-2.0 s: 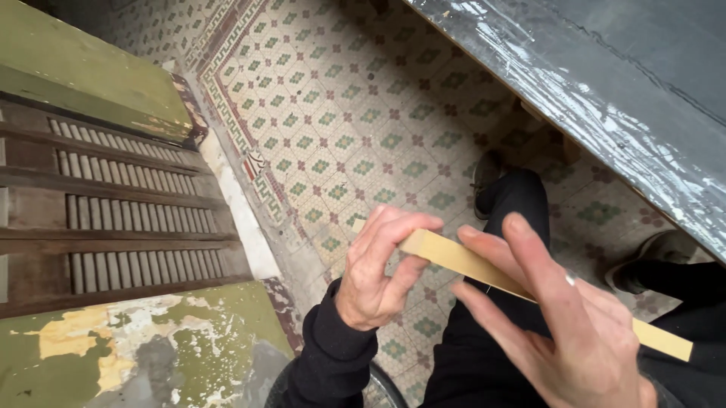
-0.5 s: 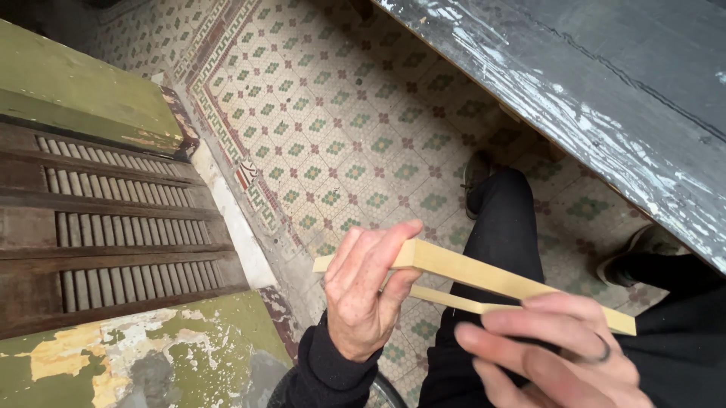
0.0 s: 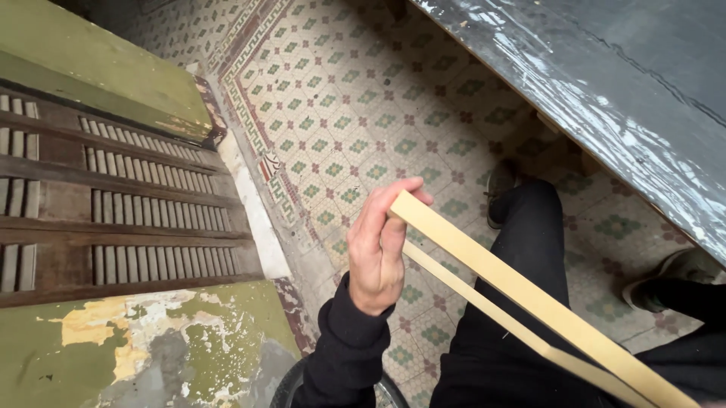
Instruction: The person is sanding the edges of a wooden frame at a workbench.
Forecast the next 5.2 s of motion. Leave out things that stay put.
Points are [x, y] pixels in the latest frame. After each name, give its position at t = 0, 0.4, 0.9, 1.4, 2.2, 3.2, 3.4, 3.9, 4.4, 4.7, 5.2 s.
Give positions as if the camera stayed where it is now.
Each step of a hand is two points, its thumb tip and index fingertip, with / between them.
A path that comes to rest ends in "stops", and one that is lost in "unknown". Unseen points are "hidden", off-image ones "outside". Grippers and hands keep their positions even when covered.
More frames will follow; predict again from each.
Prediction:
rectangular wooden frame: [522, 312] [575, 223] [559, 122] [674, 115] stops
left hand: [407, 211]/[417, 180] [464, 70]/[480, 67] [562, 4]/[549, 20] [626, 118]/[642, 80] [560, 238]/[616, 168] outside outside unknown

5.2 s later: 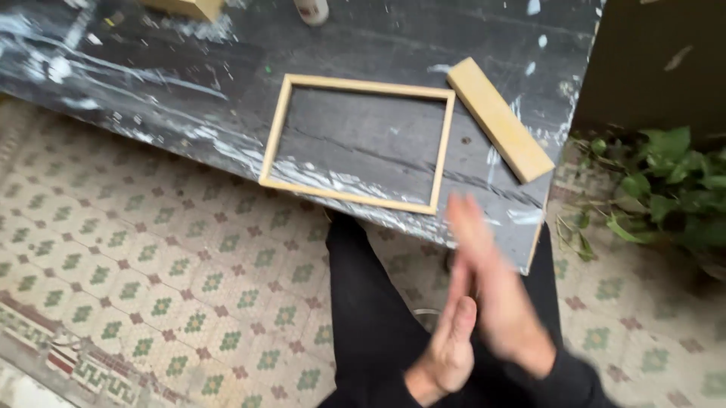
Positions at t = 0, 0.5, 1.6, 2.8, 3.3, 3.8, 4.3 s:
rectangular wooden frame: [358, 142] [388, 144] [409, 151] [411, 145] stops
yellow sanding block: [500, 120] [537, 128] [499, 223] [523, 222] [517, 230] [507, 241] [496, 235]
left hand: [440, 282]/[452, 235] [419, 239]/[419, 215] [443, 240]/[451, 228] [442, 227]/[449, 218] [444, 232]/[450, 221] [448, 233]/[454, 223] [451, 237]/[457, 227]
right hand: [468, 280]/[452, 206] [545, 148]/[566, 90] [515, 256]/[509, 221] [509, 262]/[497, 227] [508, 262]/[501, 226] [520, 264]/[510, 231] [520, 259]/[511, 224]

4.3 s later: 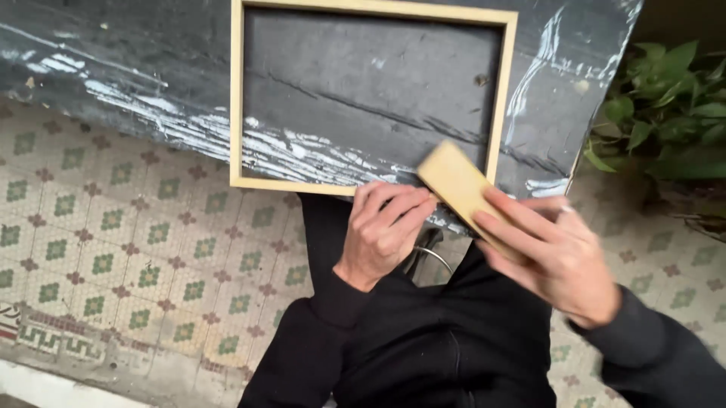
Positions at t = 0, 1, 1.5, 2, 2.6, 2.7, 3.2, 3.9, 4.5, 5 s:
yellow sanding block: [482, 206] [483, 192] [484, 179] [498, 171] [477, 192] [512, 205] [497, 214] [502, 172] [487, 204] [487, 186]
right hand: [506, 229]/[500, 192] [509, 222]/[513, 185] [509, 223]/[509, 187] [513, 233]/[507, 196] [507, 219]/[513, 183] [502, 237]/[496, 202] [509, 235]/[501, 200] [513, 230]/[509, 197] stops

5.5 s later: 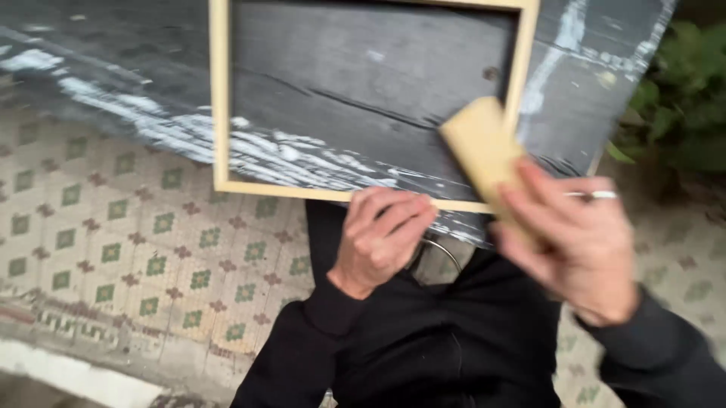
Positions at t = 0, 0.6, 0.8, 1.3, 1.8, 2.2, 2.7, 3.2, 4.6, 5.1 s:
rectangular wooden frame: [368, 96] [363, 103] [364, 101] [367, 99] [366, 102] [361, 108] [369, 93] [379, 109] [407, 64] [411, 62]
yellow sanding block: [504, 177] [485, 210] [506, 180] [515, 182] [525, 198] [484, 218] [702, 238] [661, 260] [484, 204] [482, 185]
left hand: [426, 227]/[433, 218] [430, 228]/[435, 216] [422, 231]/[431, 221] [422, 227]/[428, 219] [421, 223]/[426, 213] [426, 229]/[432, 218] [424, 227]/[434, 212] [492, 169]/[485, 119] [421, 224]/[431, 209] [421, 226]/[430, 212]
right hand: [517, 248]/[515, 206] [521, 240]/[522, 194] [523, 249]/[512, 206] [510, 261]/[497, 216] [506, 266]/[492, 223] [517, 248]/[519, 205] [659, 300]/[656, 261] [642, 300]/[689, 261] [515, 251]/[509, 210] [512, 244]/[506, 206]

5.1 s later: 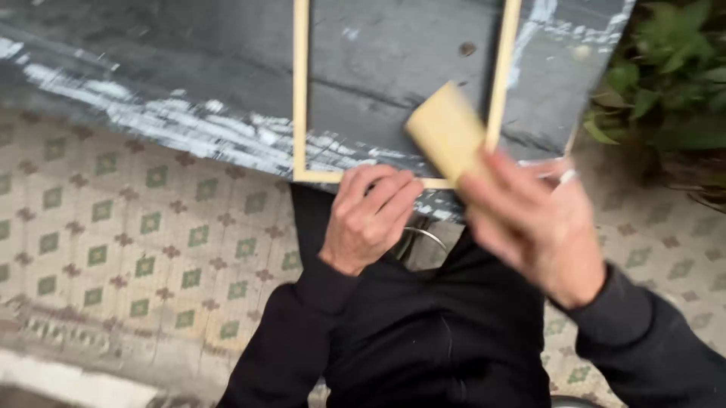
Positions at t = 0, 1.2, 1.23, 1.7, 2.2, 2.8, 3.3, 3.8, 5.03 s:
rectangular wooden frame: [403, 40] [416, 55] [415, 49] [419, 56] [418, 58] [408, 42] [406, 46] [413, 41] [416, 51]
yellow sanding block: [472, 163] [515, 155] [501, 153] [513, 158] [514, 158] [481, 171] [480, 165] [486, 162] [512, 161]
right hand: [502, 221]/[495, 181] [502, 225]/[495, 182] [503, 223]/[497, 181] [503, 223]/[496, 183] [505, 224]/[496, 184] [505, 221]/[501, 181] [504, 225]/[497, 185] [510, 224]/[502, 184] [513, 234]/[503, 194]

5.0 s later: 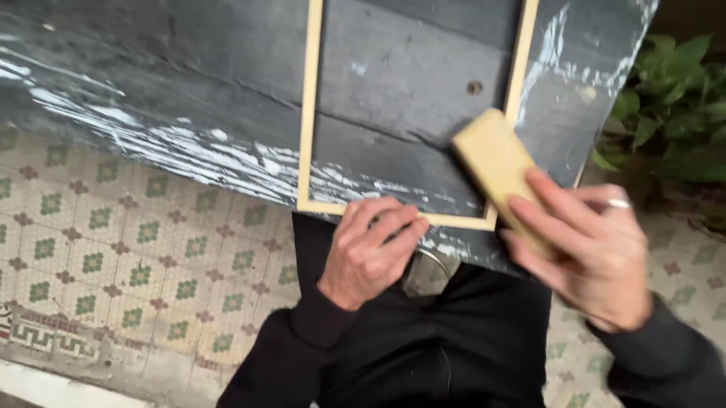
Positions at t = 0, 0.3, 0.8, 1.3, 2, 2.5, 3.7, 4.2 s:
yellow sanding block: [512, 187] [501, 190] [513, 184] [515, 192] [500, 232] [493, 230] [518, 187] [504, 222]

